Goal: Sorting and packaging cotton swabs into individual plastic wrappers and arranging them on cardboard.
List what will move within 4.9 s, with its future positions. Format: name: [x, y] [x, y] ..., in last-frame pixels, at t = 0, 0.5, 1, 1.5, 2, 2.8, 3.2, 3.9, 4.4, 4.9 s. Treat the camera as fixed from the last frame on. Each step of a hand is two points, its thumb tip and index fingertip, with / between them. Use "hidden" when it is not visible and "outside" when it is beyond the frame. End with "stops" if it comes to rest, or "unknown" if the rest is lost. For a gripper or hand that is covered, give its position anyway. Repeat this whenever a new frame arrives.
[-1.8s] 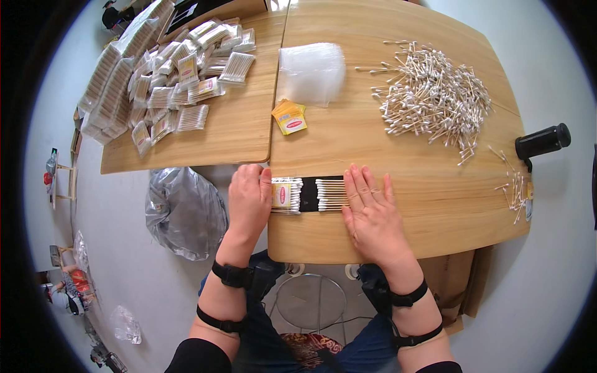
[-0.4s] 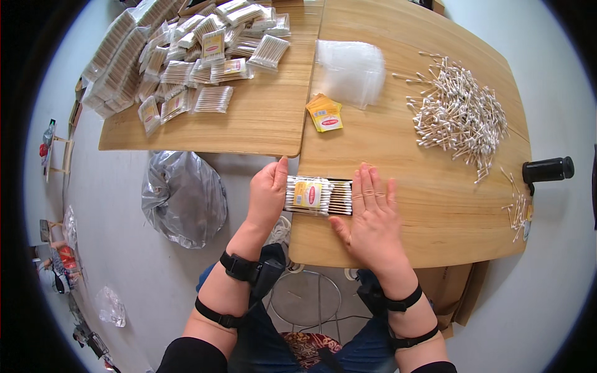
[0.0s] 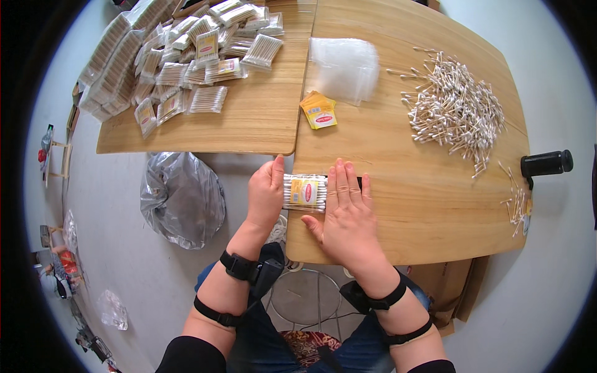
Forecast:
row of wooden cotton swabs: hidden hidden hidden [388, 157] [406, 172] [408, 181] [401, 187] [401, 186] [398, 185] [402, 190]
left hand: [280, 156]/[281, 178] [259, 154]/[259, 169] [318, 162]/[316, 163] [362, 178]/[365, 158] [377, 204]/[389, 186] [375, 201]/[378, 197] [381, 196]/[386, 186] [376, 188]/[375, 185] [375, 190]/[374, 187] [378, 190]/[386, 188]
right hand: [304, 218]/[335, 169] [375, 179]/[390, 148] [430, 171]/[453, 151] [406, 184]/[408, 161] [413, 186]/[410, 168] [414, 191]/[418, 189] [410, 193]/[413, 188] [426, 187]/[430, 185] [428, 193]/[432, 191] [426, 191]/[431, 189]

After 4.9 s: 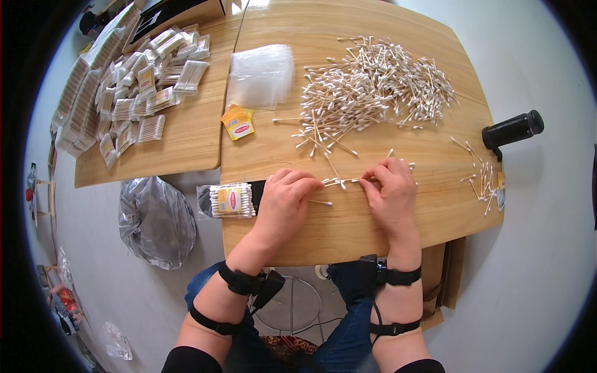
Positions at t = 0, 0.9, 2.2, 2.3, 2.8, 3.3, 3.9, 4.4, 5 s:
row of wooden cotton swabs: [336, 185] [328, 195] [324, 203] [325, 203] [323, 204] [331, 206] [335, 205] stops
left hand: [308, 188]/[317, 185] [307, 198]/[308, 188] [313, 262]/[324, 206] [311, 257]/[321, 205] [317, 213]/[317, 180] [325, 212]/[324, 191] [325, 210]/[326, 186] [326, 213]/[327, 185] [333, 214]/[331, 177]
right hand: [365, 181]/[369, 179] [349, 187]/[351, 183] [343, 187]/[344, 186] [343, 189]/[342, 188] [382, 182]/[380, 178] [363, 195]/[357, 190] [368, 185]/[365, 182] [390, 176]/[389, 172] [389, 166]/[381, 150]

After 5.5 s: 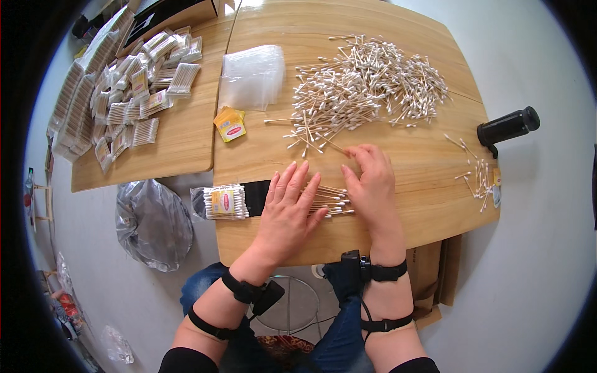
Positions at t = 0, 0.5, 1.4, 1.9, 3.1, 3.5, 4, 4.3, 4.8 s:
clear bag of cotton swabs with yellow label: [223, 201] [223, 201] [223, 201] [223, 201] [223, 201] [223, 201] [232, 201] stops
row of wooden cotton swabs: [330, 200] [329, 204] [314, 205] [321, 206] [320, 204] [320, 201] [298, 197] [280, 198] [258, 197]
left hand: [321, 207]/[317, 177] [316, 204]/[312, 185] [284, 188]/[303, 162] [329, 230]/[324, 186] [319, 223]/[316, 176] [318, 217]/[314, 175] [235, 181]/[225, 174] [219, 182]/[215, 187] [221, 182]/[221, 187]
right hand: [344, 170]/[344, 161] [357, 173]/[362, 172] [333, 188]/[323, 171] [379, 175]/[359, 161] [351, 187]/[344, 171] [324, 217]/[328, 179] [305, 214]/[309, 177] [290, 214]/[287, 178] [265, 212]/[257, 179]

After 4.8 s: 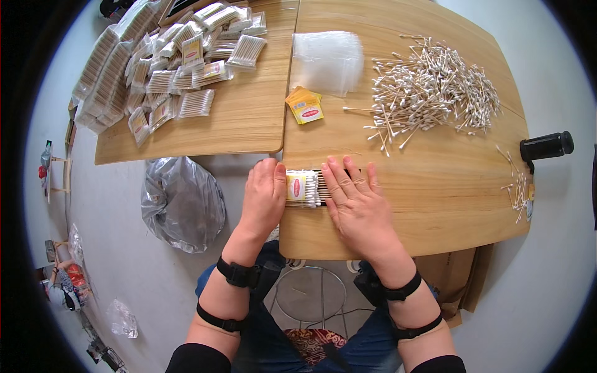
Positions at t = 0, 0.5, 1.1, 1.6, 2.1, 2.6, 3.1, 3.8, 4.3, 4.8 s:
clear bag of cotton swabs with yellow label: [298, 187] [294, 187] [294, 189] [279, 187] [264, 171] [335, 162] [330, 175] [349, 192] [362, 177] [371, 169]
left hand: [282, 167]/[279, 171] [259, 201]/[271, 161] [277, 188]/[287, 152] [264, 192]/[273, 157] [258, 188]/[260, 141] [337, 175]/[343, 138] [349, 180]/[353, 151] [356, 215]/[374, 188] [370, 186]/[375, 176] [365, 166]/[372, 158]
right hand: [328, 202]/[325, 167] [334, 213]/[355, 163] [295, 223]/[317, 165] [276, 220]/[291, 166] [278, 216]/[283, 143] [346, 196]/[343, 137] [358, 197]/[339, 155] [360, 191]/[367, 184] [378, 182]/[385, 180] [377, 171]/[382, 170]

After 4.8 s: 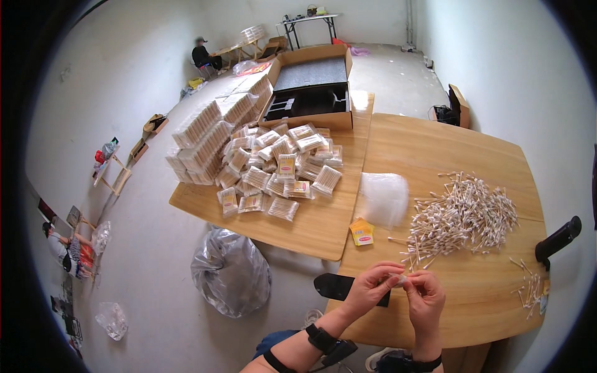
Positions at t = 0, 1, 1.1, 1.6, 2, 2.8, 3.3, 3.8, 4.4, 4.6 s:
left hand: [395, 278]/[401, 273] [393, 276]/[389, 276] [390, 274]/[387, 274] [389, 278]/[387, 273] [386, 276]/[386, 279] [389, 277]/[387, 282] [397, 287]/[394, 283] [398, 285]/[392, 283] [394, 278]/[400, 278] [392, 276]/[400, 279]

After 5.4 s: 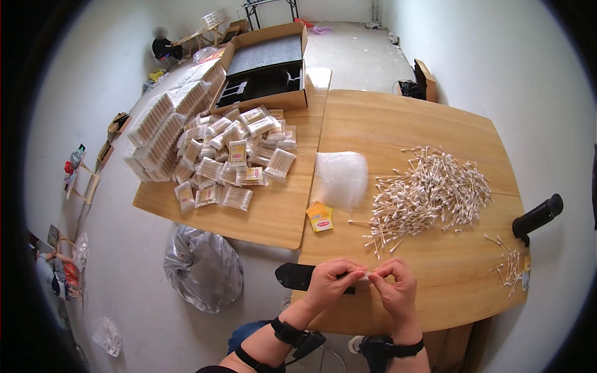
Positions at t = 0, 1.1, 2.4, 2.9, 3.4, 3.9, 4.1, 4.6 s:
clear bag of cotton swabs with yellow label: [365, 278] [298, 114] stops
empty clear plastic bag: hidden hidden [345, 283] [353, 298] [368, 308] [354, 314] [350, 317] [332, 298]
left hand: [361, 273]/[361, 273] [287, 157]/[286, 162] [350, 288]/[342, 289] [359, 271]/[357, 274] [353, 280]/[355, 281] [353, 285]/[352, 290] [359, 292]/[362, 295] [343, 317]/[339, 288]
right hand: [368, 275]/[377, 276] [388, 260]/[394, 267] [351, 282]/[351, 279] [364, 278]/[360, 278] [365, 280]/[368, 281] [384, 288]/[374, 297] [383, 304]/[370, 305] [349, 310]/[329, 305]

